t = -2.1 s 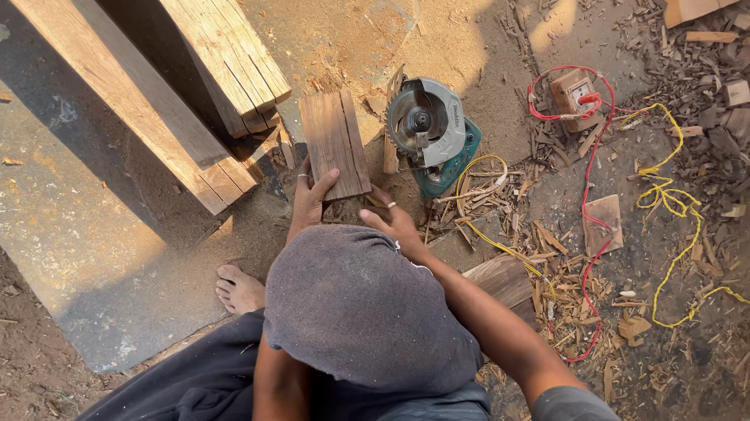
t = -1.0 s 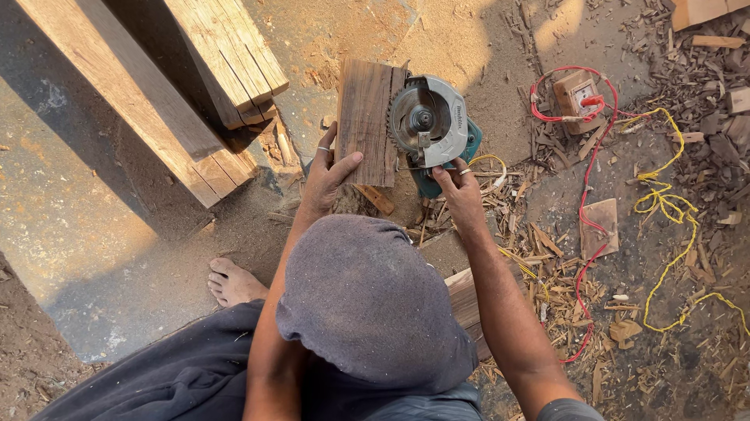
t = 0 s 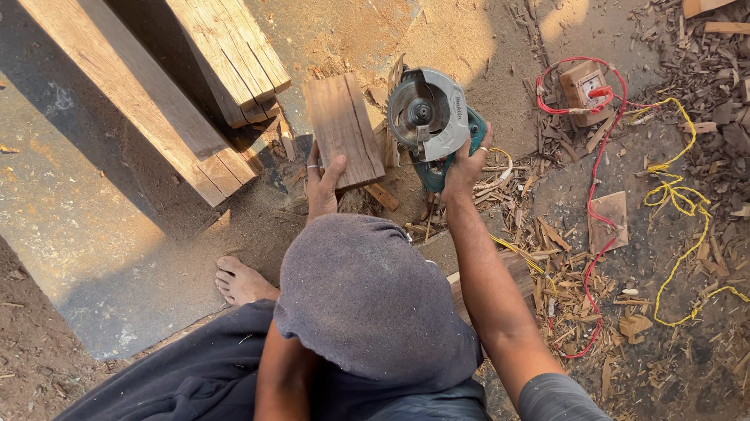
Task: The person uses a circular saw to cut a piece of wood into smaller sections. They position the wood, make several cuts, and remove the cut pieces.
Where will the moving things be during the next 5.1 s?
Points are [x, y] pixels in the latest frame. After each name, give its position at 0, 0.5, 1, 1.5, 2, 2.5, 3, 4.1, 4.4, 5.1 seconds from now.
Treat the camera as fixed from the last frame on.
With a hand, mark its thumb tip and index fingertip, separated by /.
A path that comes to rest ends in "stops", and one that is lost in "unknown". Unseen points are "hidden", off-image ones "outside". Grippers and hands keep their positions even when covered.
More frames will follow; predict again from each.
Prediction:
short dark wood block: [345, 131] [348, 126] [361, 121] [375, 117] [366, 124] [364, 113] [368, 115] [342, 121] [379, 120] [364, 114]
left hand: [343, 158]/[317, 141] [346, 154]/[318, 139] [356, 152]/[329, 132] [367, 150]/[341, 124] [361, 155]/[333, 137] [361, 146]/[332, 127] [364, 147]/[337, 127] [343, 152]/[316, 137] [373, 153]/[346, 131] [360, 147]/[331, 129]
right hand: [470, 128]/[491, 120] [469, 129]/[492, 121] [469, 128]/[492, 121] [474, 126]/[497, 118] [473, 127]/[497, 120] [472, 127]/[493, 122] [473, 126]/[494, 120] [473, 121]/[497, 112] [471, 126]/[491, 119] [440, 165]/[488, 127]

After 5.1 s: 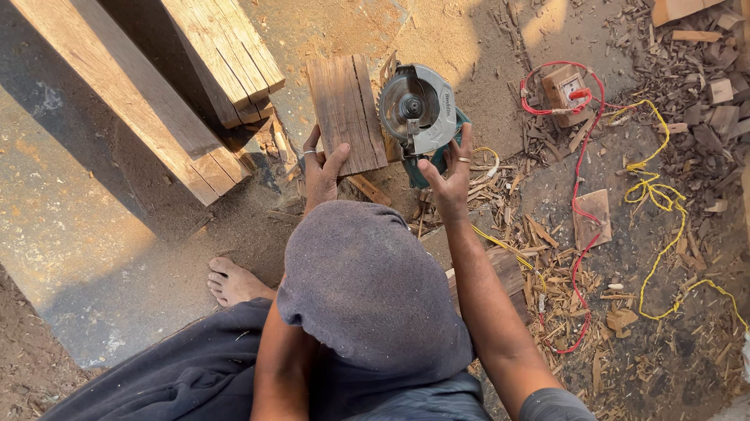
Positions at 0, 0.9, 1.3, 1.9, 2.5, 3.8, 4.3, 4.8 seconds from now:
short dark wood block: [347, 115] [365, 112] stops
left hand: [344, 147]/[314, 129] [359, 143]/[332, 118] [357, 146]/[329, 123] [359, 143]/[331, 120] stops
right hand: [423, 164]/[470, 127] [410, 162]/[459, 123] [409, 163]/[459, 124] [409, 162]/[460, 124] [407, 162]/[459, 124] [426, 157]/[458, 122] [402, 162]/[459, 119] [403, 158]/[459, 120]

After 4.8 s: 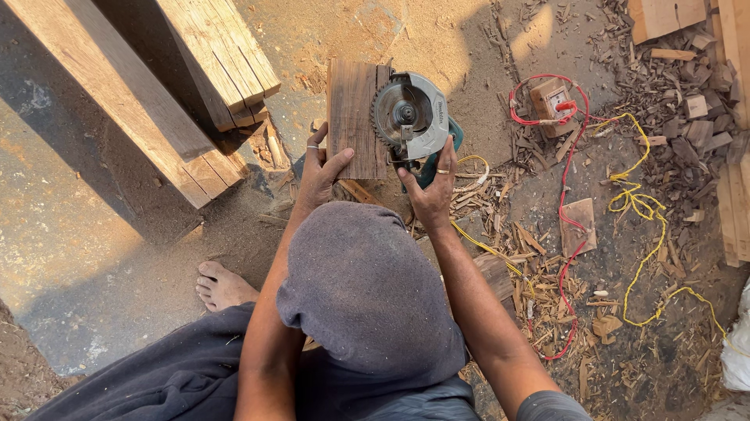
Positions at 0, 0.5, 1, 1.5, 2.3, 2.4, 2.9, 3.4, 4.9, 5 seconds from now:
short dark wood block: [357, 119] [359, 120] [359, 118] [359, 118] [360, 117] [360, 117] [362, 117] [330, 118] [83, 295] [83, 295]
left hand: [349, 150]/[324, 125] [352, 149]/[326, 123] [351, 149]/[325, 124] [349, 149]/[325, 123] [351, 147]/[327, 121] [351, 147]/[327, 122] [352, 148]/[328, 121] [328, 155]/[299, 110] [219, 123]/[172, 93] [270, 91]/[216, 49]
right hand: [397, 168]/[451, 132] [403, 171]/[421, 166] [418, 163]/[416, 166] [423, 158]/[410, 162] [415, 163]/[412, 165] [418, 163]/[410, 166] [427, 158]/[407, 167] [425, 157]/[408, 165] [444, 132]/[440, 137] [445, 136]/[438, 138]

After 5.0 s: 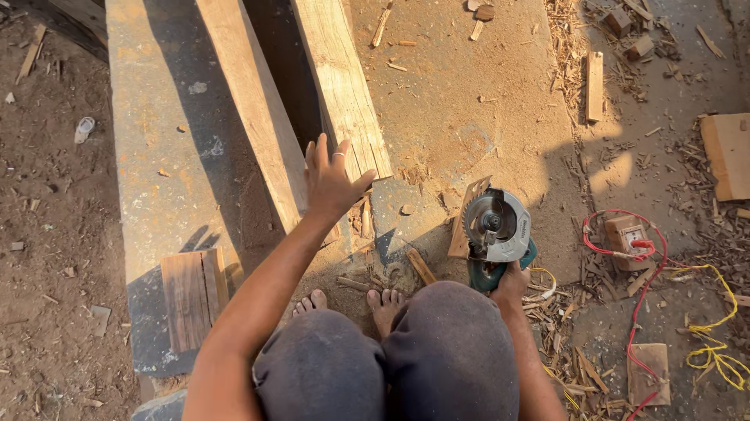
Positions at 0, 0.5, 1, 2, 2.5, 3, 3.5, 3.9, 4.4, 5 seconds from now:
teal circular saw: [497, 234] [499, 238] [499, 232] [489, 224] [487, 226] [506, 229] [511, 252] [508, 259] [504, 261] [530, 257]
long pale wooden beam: [336, 76] [322, 90] [315, 126] [311, 124] [221, 109] [229, 124] [218, 124] [228, 145] [249, 194] [274, 187]
left hand: [374, 175]/[344, 138] [372, 188]/[341, 146] [367, 255]/[322, 218] [344, 254]/[325, 257] [180, 266]/[121, 226] [163, 275]/[119, 234] [257, 135]/[210, 70] [270, 144]/[243, 86] [290, 218]/[284, 162] [344, 210]/[338, 152]
right hand: [513, 244]/[506, 244] [520, 245]/[512, 248] [513, 240]/[503, 240] [508, 234]/[499, 244] [507, 237]/[498, 246] [518, 251]/[512, 255] [526, 261]/[521, 258] [532, 271]/[521, 261] [534, 285]/[524, 285] [562, 270]/[563, 249]

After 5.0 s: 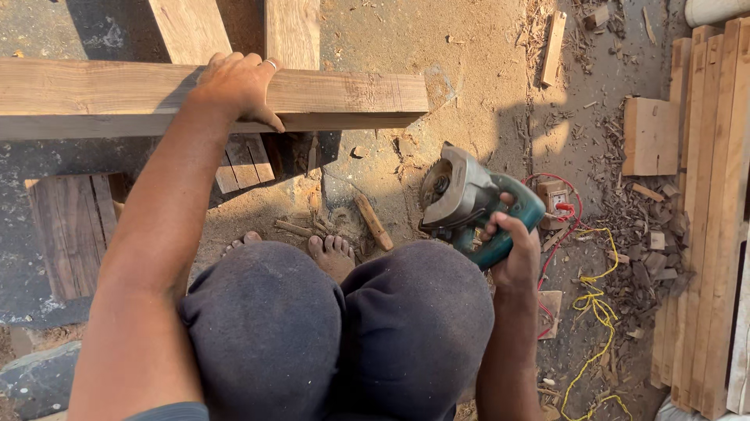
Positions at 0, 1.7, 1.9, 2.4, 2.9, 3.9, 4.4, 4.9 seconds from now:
teal circular saw: [475, 205] [450, 161] [459, 146] [464, 137] [465, 136] [465, 129] [466, 120] [465, 115]
long pale wooden beam: [193, 98] [275, 118] [237, 107] [235, 106] [242, 109] [230, 110] [224, 108] [224, 103]
left hand: [283, 138]/[278, 67] [290, 135]/[255, 94] [287, 128]/[248, 97] [299, 129]/[262, 95] [304, 129]/[262, 102] [308, 128]/[270, 101] [308, 128]/[281, 91] [305, 131]/[288, 69]
right hand: [502, 219]/[505, 199] [509, 118]/[491, 134] [525, 101]/[497, 118] [529, 90]/[500, 110] [530, 86]/[502, 108] [530, 76]/[504, 104] [532, 68]/[506, 97] [528, 65]/[502, 92]

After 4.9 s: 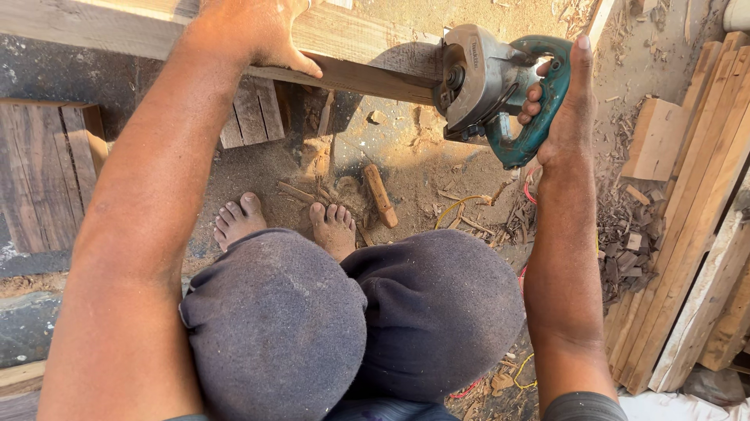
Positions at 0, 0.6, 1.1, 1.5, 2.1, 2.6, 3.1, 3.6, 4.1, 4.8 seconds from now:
teal circular saw: [498, 91] [497, 82] [503, 72] [504, 59] [503, 43] [502, 41] [503, 41] [503, 45] [502, 94] [452, 189]
long pale wooden beam: [223, 29] [220, 28] [216, 27] [209, 24] [201, 24] [201, 26] [203, 24] [203, 26] [204, 22] [215, 17]
left hand: [315, 79]/outside [313, 83]/outside [315, 83]/outside [315, 83]/outside [310, 84]/[315, 7] [309, 83]/[314, 12] [312, 84]/[314, 10] [311, 85]/[315, 11] [308, 90]/[318, 14] [310, 84]/outside
right hand: [585, 48]/[543, 72] [582, 37]/[541, 60] [569, 29]/[540, 44] [552, 24]/[540, 29] [550, 10]/[541, 14] [549, 10]/[540, 12] [550, 10]/[542, 13] [549, 17]/[541, 18] [537, 80]/[533, 74] [495, 175]/[481, 179]

